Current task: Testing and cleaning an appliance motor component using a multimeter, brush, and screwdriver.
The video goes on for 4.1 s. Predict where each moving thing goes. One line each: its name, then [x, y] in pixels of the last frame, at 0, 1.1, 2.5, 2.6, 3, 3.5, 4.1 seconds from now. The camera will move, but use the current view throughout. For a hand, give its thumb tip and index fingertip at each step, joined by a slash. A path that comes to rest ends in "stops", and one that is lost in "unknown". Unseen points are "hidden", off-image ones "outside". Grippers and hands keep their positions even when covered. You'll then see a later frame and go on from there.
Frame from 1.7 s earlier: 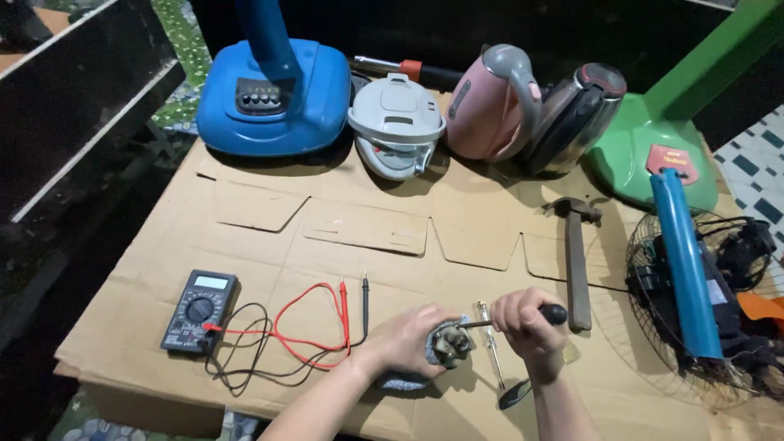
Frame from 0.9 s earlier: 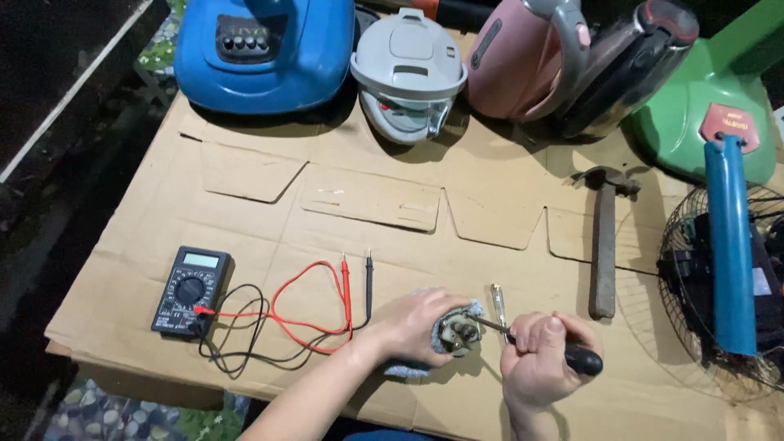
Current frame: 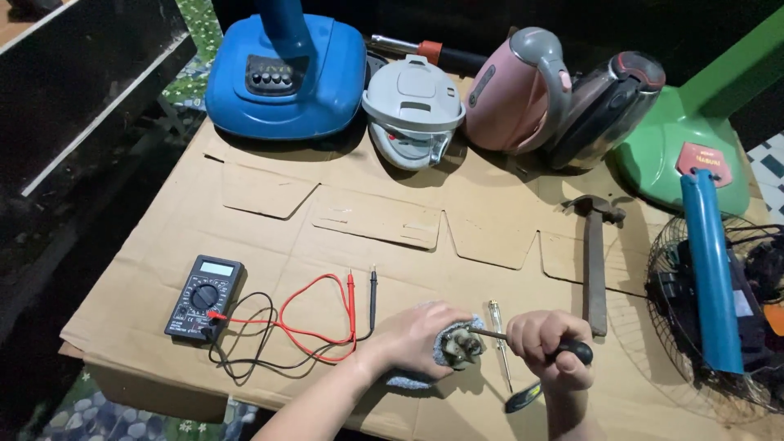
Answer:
black-handled screwdriver: [534, 343] [511, 332] [520, 325] [517, 333] [507, 314] [512, 330] [521, 337]
right hand: [562, 360]/[556, 354] [524, 314]/[516, 321] [520, 314]/[526, 318] [518, 313]/[522, 317] [488, 297]/[491, 303] [507, 330]/[510, 340] [518, 338]/[518, 348]

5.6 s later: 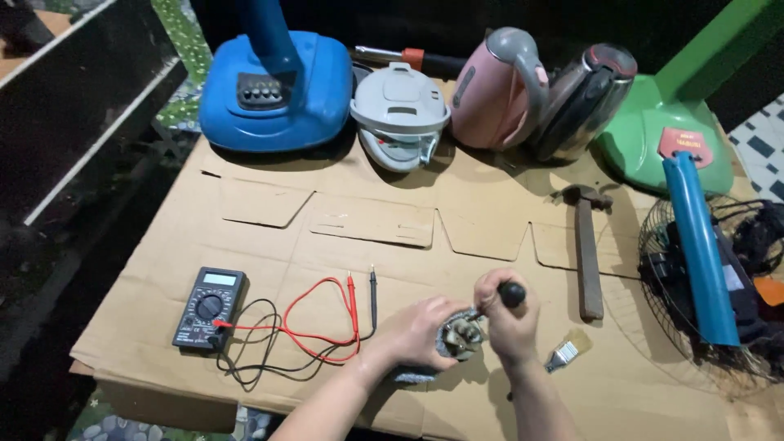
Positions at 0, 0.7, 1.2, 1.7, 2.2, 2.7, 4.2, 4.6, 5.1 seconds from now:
black-handled screwdriver: [500, 300] [528, 328] [518, 335] [505, 367] [503, 372] [527, 333] [534, 320] [529, 328] [531, 327]
right hand: [483, 290]/[488, 294] [544, 316]/[539, 325] [521, 329]/[520, 343] [505, 380]/[500, 380] [496, 369]/[497, 379] [539, 348]/[545, 359] [539, 303]/[546, 288] [559, 308]/[550, 319] [561, 307]/[552, 317]

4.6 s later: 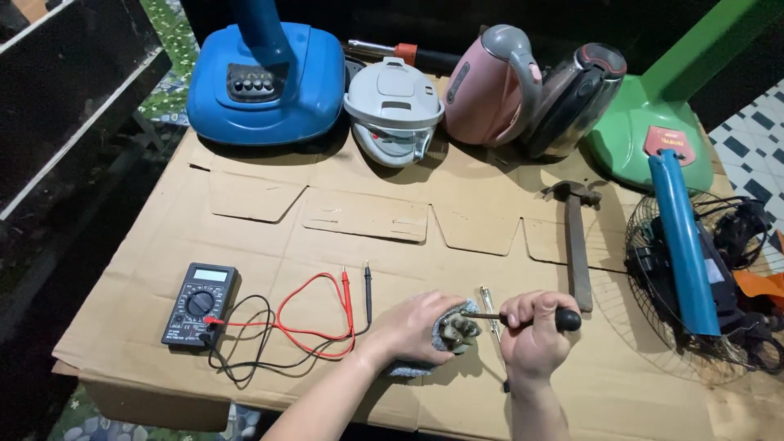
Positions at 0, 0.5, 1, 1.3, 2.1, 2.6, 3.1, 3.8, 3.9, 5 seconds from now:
black-handled screwdriver: [524, 317] [526, 316] [521, 313] [514, 301] [525, 314] [511, 280] [523, 300] [535, 299] [543, 317] [513, 340]
right hand: [553, 297]/[544, 308] [555, 296]/[546, 306] [535, 291]/[533, 298] [515, 282]/[522, 295] [549, 288]/[543, 304] [512, 267]/[521, 277] [545, 273]/[539, 288] [555, 281]/[548, 294] [582, 309]/[560, 315] [530, 330]/[537, 334]

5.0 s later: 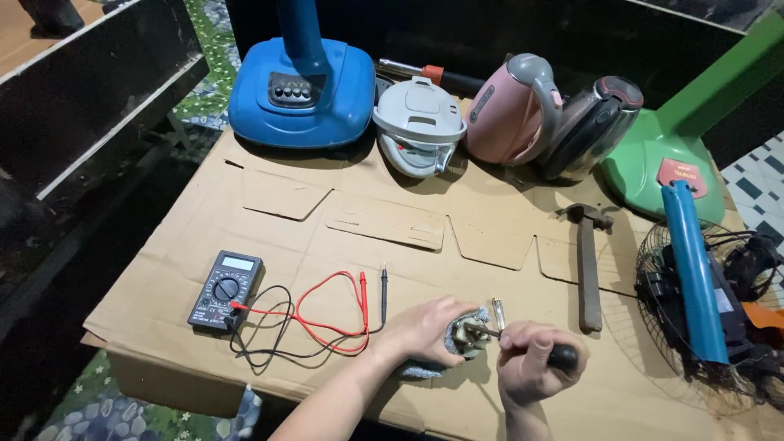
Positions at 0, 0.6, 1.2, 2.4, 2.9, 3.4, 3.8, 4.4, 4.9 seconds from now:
black-handled screwdriver: [524, 343] [519, 338] [519, 342] [510, 316] [510, 313] [513, 302] [540, 341] [502, 346] [483, 341]
right hand: [542, 334]/[548, 339] [535, 330]/[537, 335] [529, 335]/[530, 338] [501, 323]/[513, 328] [506, 294]/[510, 309] [516, 296]/[526, 305] [558, 349]/[559, 357] [492, 372]/[510, 370] [466, 366]/[487, 356]

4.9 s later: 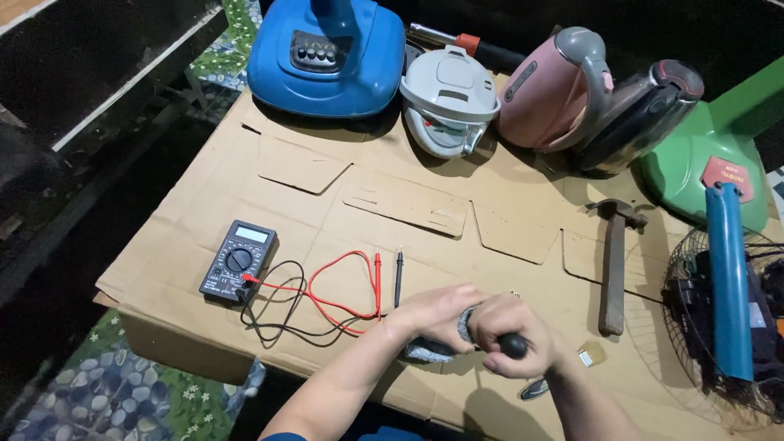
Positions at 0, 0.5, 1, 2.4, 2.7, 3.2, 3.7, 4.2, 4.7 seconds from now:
black-handled screwdriver: [505, 338] [498, 306] [485, 316] [489, 320] [483, 306] [536, 323] [526, 317] [531, 322] [505, 292]
left hand: [465, 348]/[491, 311] [471, 355]/[474, 314] [465, 352]/[472, 320] [469, 349]/[477, 312] [469, 355]/[471, 316] [465, 349]/[495, 303] [465, 349]/[493, 301] [466, 348]/[493, 300] [467, 357]/[489, 307]
right hand: [485, 362]/[508, 354] [469, 316]/[489, 321] [457, 337]/[485, 330] [461, 330]/[478, 332] [459, 287]/[463, 300] [570, 307]/[558, 317] [543, 318]/[538, 322] [543, 325]/[537, 327] [488, 275]/[492, 291]

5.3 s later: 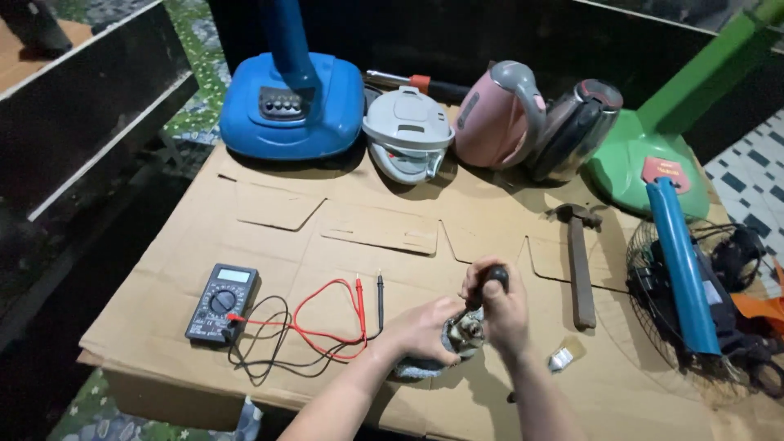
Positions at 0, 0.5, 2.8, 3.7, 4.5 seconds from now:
black-handled screwdriver: [486, 288] [472, 285] hidden [501, 394] [518, 387]
clear tester screwdriver: [506, 342] [506, 342] [506, 342] [506, 342] [545, 353]
right hand: [482, 280]/[478, 269] [453, 272]/[458, 277] [570, 438]/[571, 415] [483, 388]/[486, 372] [540, 354]/[548, 354]

